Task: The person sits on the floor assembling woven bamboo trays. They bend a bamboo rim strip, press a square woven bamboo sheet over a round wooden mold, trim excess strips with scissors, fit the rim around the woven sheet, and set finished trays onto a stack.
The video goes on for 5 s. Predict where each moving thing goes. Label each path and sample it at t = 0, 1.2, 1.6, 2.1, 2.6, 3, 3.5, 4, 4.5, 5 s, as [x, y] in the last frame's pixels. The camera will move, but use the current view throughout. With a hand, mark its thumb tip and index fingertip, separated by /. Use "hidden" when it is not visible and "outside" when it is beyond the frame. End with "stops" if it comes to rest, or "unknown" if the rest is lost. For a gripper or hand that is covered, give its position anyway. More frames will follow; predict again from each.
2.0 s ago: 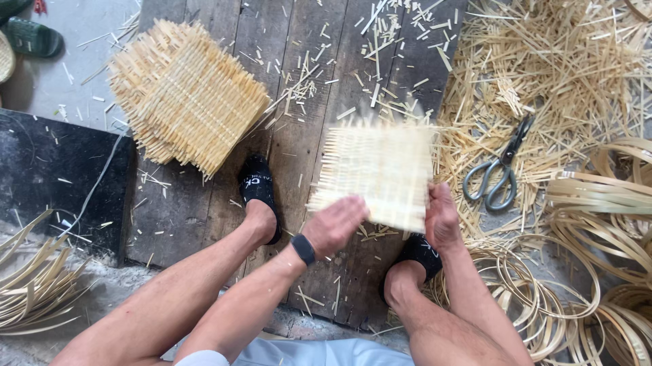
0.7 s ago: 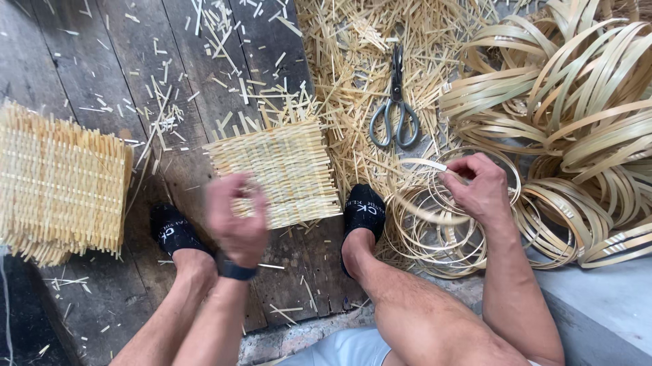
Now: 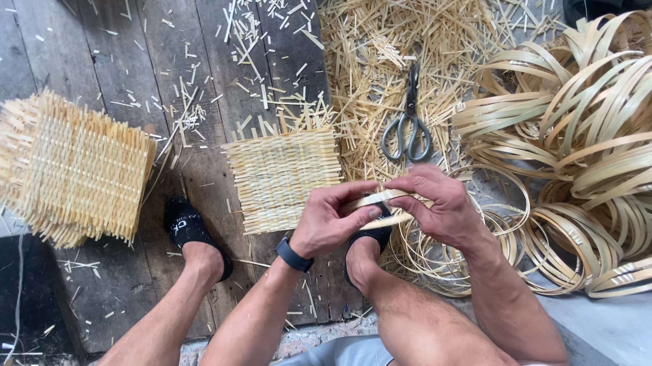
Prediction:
square woven bamboo sheet: [285, 180] [285, 180] [285, 180] [285, 180] [285, 180] [285, 180] [285, 180] [285, 180] [285, 180] [298, 172]
bamboo rim hoop: [385, 208] [359, 236] [326, 163] [328, 202] [302, 169] [305, 171] [300, 172] [303, 172] [303, 174] [313, 174]
left hand: [371, 213]/[373, 188] [301, 146]/[325, 193] [256, 149]/[283, 154] [281, 154]/[276, 176] [246, 164]/[244, 156] [264, 171]/[258, 166] [260, 172]/[254, 166] [264, 173]/[256, 167] [265, 172]/[258, 164] [295, 139]/[298, 136]
right hand: [390, 202]/[387, 182] [330, 191]/[329, 186] [372, 139]/[357, 137] [358, 153]/[357, 174] [353, 155]/[357, 148] [341, 161]/[345, 153] [337, 160]/[341, 153] [339, 160]/[342, 152] [320, 167]/[328, 141] [299, 219]/[288, 176]

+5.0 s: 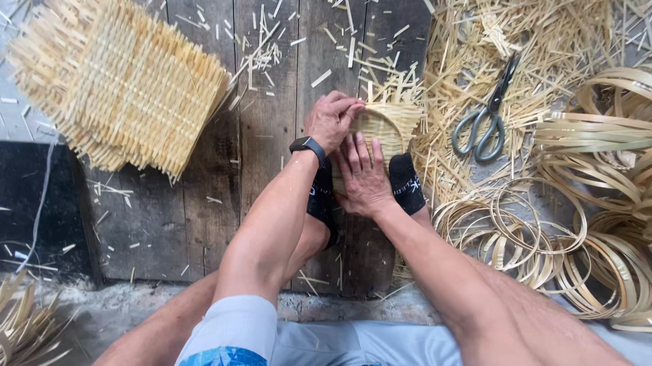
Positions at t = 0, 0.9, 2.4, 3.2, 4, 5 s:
square woven bamboo sheet: [369, 145] [377, 141] [364, 157] [372, 155] [355, 155] [377, 148]
bamboo rim hoop: [367, 148] [369, 133] [351, 155] [360, 152] [346, 153] [367, 146]
large metal scissors: [490, 112] [490, 112] [494, 111] [448, 167] [401, 161] [420, 155]
round wooden mold: hidden hidden [351, 154] [360, 152] [347, 154] [368, 145]
left hand: [358, 107]/[360, 104] [367, 123]/[354, 103] [373, 168]/[359, 125] [369, 177]/[375, 131] [340, 183]/[361, 139] [400, 155]/[346, 124]
right hand: [340, 191]/[342, 145] [503, 118]/[513, 109] [476, 114]/[478, 123] [430, 183]/[438, 192] [388, 174]/[405, 189] [434, 169]/[444, 163]

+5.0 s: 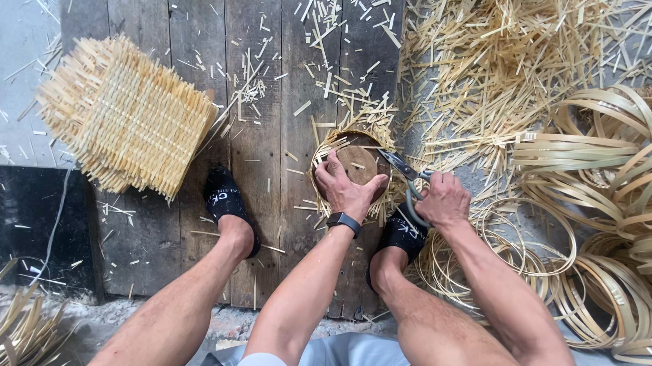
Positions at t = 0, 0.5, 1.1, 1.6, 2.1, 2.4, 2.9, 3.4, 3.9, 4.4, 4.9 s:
bamboo rim hoop: [352, 169] [350, 170] [347, 170] [345, 172] [342, 171] [341, 172] [341, 172] [342, 177] [347, 181] [345, 182] [354, 186]
large metal scissors: [410, 177] [413, 166] [401, 161] [405, 159] [405, 161] [404, 163] [406, 162] [398, 158] [397, 160] [447, 137] [447, 137]
round wooden mold: [354, 168] [352, 169] [349, 171] [346, 173] [343, 172] [342, 173] [342, 172] [343, 178] [347, 181] [344, 183] [353, 187]
left hand: [385, 177]/[332, 149] [377, 185]/[336, 144] [369, 192]/[345, 141] [351, 204]/[360, 151] [365, 196]/[349, 147] [353, 205]/[362, 161] [362, 198]/[350, 152] [345, 209]/[367, 170] [354, 207]/[365, 161] [332, 146]/[315, 134] [349, 143]/[343, 140]
right hand: [423, 191]/[434, 185] [421, 176]/[439, 171] [420, 169]/[433, 163] [421, 165]/[429, 161] [414, 169]/[431, 160] [424, 168]/[429, 162] [413, 169]/[432, 161] [411, 172]/[430, 161] [414, 167]/[429, 159] [423, 166]/[450, 152] [384, 173]/[387, 174]

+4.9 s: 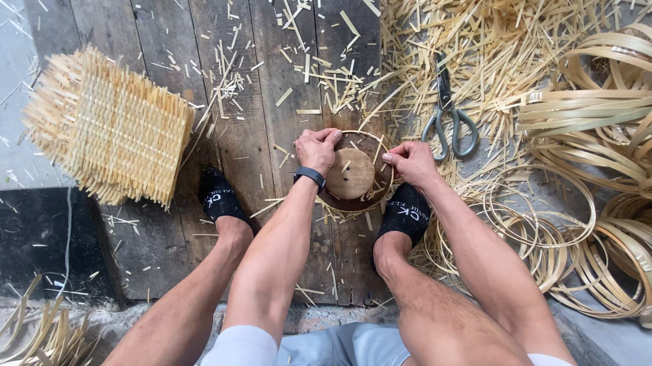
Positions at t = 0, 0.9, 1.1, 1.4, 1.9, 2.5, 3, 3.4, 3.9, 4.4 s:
square woven bamboo sheet: hidden hidden hidden hidden hidden hidden hidden [327, 157] [275, 57] hidden
bamboo rim hoop: [352, 171] [346, 169] [346, 170] [340, 166] [336, 162] [334, 162] [330, 150] [325, 157] [275, 57] hidden
large metal scissors: [446, 108] [446, 108] [446, 108] [447, 107] [443, 149] [405, 159] [436, 136] stops
round wooden mold: [351, 172] [344, 167] [345, 168] [340, 164] [336, 158] [334, 158] [342, 153] [365, 160] [409, 170] [348, 164]
left hand: [342, 127]/[336, 124] [324, 182]/[326, 185] [332, 187]/[332, 184] [328, 196]/[319, 176] [322, 189]/[313, 171] [326, 196]/[306, 164] [314, 176]/[305, 149] [299, 150]/[299, 141] [253, 101]/[247, 103] [314, 141]/[320, 138]
right hand: [383, 154]/[387, 154] [384, 182]/[383, 183] [379, 183]/[381, 184] [422, 146]/[447, 136] [433, 184]/[440, 175] [424, 173]/[430, 164] [372, 183]/[400, 140] [370, 174]/[378, 136] [427, 179]/[420, 153] [391, 152]/[362, 156]

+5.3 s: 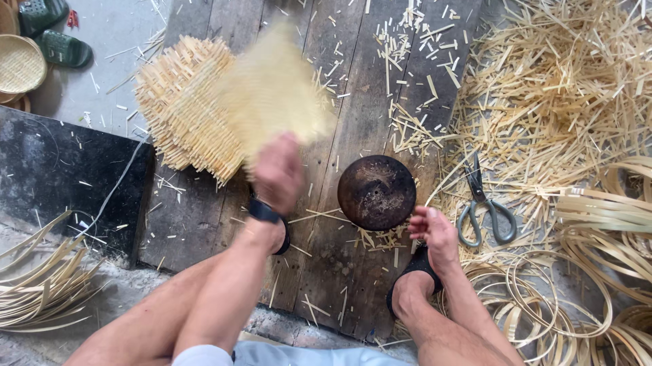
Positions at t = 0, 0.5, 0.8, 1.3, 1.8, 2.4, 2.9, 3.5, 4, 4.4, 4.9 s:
square woven bamboo sheet: [273, 97] [380, 192] stops
bamboo rim hoop: hidden hidden hidden [548, 295] [503, 207] [445, 278] [436, 306] [409, 206] [398, 216] [383, 188] [377, 191]
left hand: [294, 147]/[297, 151] [343, 188]/[327, 176] [334, 189]/[329, 183] [298, 164]/[280, 150] [478, 251]/[486, 223] [413, 243]/[433, 209] [407, 175]/[405, 232] [354, 146]/[364, 168] [368, 157]/[362, 175] [344, 147]/[347, 152] [343, 176]/[338, 167]
right hand: [432, 210]/[417, 208] [408, 206]/[415, 202] [399, 207]/[412, 201] [522, 292]/[554, 293] [502, 238]/[496, 237] [454, 253]/[455, 233] [416, 242]/[416, 234] [493, 177]/[465, 189] [457, 178]/[448, 201] [429, 189]/[430, 183] [418, 192]/[425, 186]

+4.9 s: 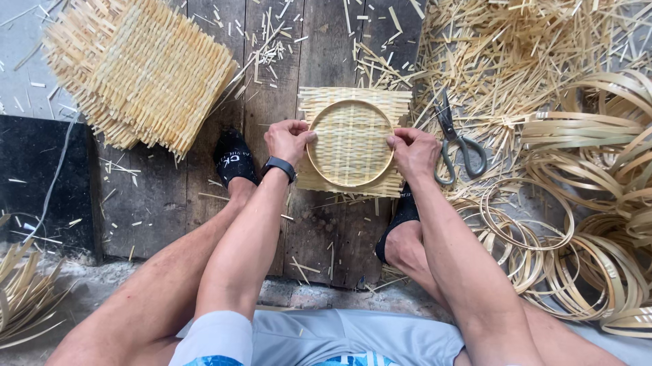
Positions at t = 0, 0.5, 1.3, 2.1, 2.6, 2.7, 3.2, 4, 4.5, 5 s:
large metal scissors: [451, 137] [451, 137] [451, 137] [451, 137] [451, 137] [451, 137] [444, 138] [407, 149] [411, 142] [417, 137]
square woven bamboo sheet: [351, 141] [351, 141] [351, 141] [352, 144] [351, 141] [360, 128] [360, 134] [364, 139] [364, 144] [363, 144]
bamboo rim hoop: [350, 143] [350, 142] [351, 146] [354, 153] [350, 144] [357, 128] [350, 137] [355, 144] stops
left hand: [313, 133]/[306, 124] [313, 132]/[307, 126] [314, 136]/[310, 129] [352, 107]/[353, 106] [360, 120]/[353, 104] [362, 122]/[353, 103] [355, 167]/[336, 132] [376, 163]/[353, 117] [365, 173]/[364, 122] [371, 175]/[355, 122]
right hand: [391, 139]/[397, 132] [389, 136]/[395, 130] [375, 143]/[387, 123] [368, 111]/[366, 106] [439, 87]/[436, 83] [486, 120]/[492, 117] [436, 167]/[463, 146] [413, 166]/[439, 155] [431, 149]/[437, 147] [426, 140]/[442, 144]

